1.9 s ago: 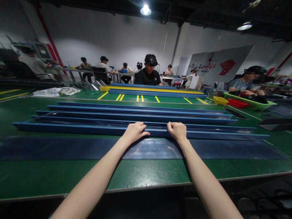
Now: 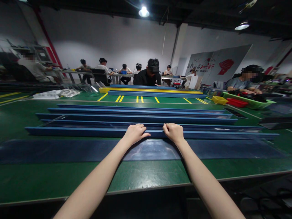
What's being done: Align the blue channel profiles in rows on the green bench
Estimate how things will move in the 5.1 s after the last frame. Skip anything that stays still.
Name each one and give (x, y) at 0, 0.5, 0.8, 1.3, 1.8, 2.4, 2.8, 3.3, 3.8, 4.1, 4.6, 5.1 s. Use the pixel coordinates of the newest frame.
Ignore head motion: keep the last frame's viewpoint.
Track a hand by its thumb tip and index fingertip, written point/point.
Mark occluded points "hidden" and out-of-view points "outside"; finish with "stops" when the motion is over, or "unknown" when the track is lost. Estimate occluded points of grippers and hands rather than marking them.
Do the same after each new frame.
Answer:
long blue channel profile: (155, 131) (155, 131) (156, 131) (162, 132) stops
right hand: (165, 125)/(166, 130) (166, 124)/(167, 129) (168, 123)/(169, 129) (173, 124)/(174, 129) stops

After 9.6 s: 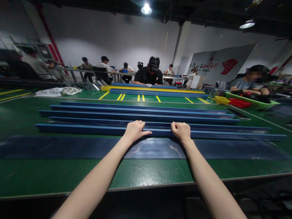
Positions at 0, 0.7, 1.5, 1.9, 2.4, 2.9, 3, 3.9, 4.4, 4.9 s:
long blue channel profile: (163, 130) (163, 130) (163, 130) (163, 130) (162, 131) (164, 131) (167, 131) (174, 131) stops
left hand: (152, 132)/(142, 129) (152, 132)/(141, 129) (152, 132)/(140, 130) (152, 132)/(140, 130) (152, 133)/(141, 130) (152, 133)/(144, 130) (151, 133)/(144, 130) (151, 133)/(143, 132) (148, 136)/(143, 130) (143, 133)/(141, 128)
right hand: (173, 123)/(174, 128) (173, 123)/(174, 128) (172, 123)/(173, 129) (169, 123)/(171, 129) (162, 123)/(164, 129) (168, 123)/(169, 128) (172, 123)/(172, 128) (166, 124)/(167, 129) stops

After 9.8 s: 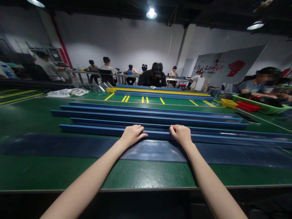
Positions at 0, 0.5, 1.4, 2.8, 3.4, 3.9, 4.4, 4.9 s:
left hand: (147, 135)/(141, 133) (147, 135)/(141, 134) (147, 136)/(141, 134) (132, 136)/(131, 133) (130, 136)/(127, 133) (131, 136)/(127, 133) unknown
right hand: (171, 126)/(173, 132) (167, 127)/(171, 133) (163, 134)/(166, 136) (149, 134)/(151, 134) (142, 134)/(145, 133) stops

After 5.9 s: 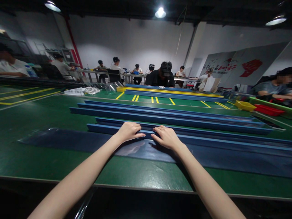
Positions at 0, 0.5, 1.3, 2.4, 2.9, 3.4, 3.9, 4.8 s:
left hand: (145, 135)/(138, 132) (145, 135)/(134, 130) (142, 134)/(136, 132) (131, 134)/(127, 132) (126, 133)/(124, 132) (124, 132)/(119, 132) stops
right hand: (152, 135)/(154, 133) (152, 136)/(154, 134) (155, 135)/(156, 135) (156, 135)/(158, 136) (156, 135)/(160, 137) (156, 135)/(159, 136) (153, 136)/(156, 135) (136, 132)/(138, 133)

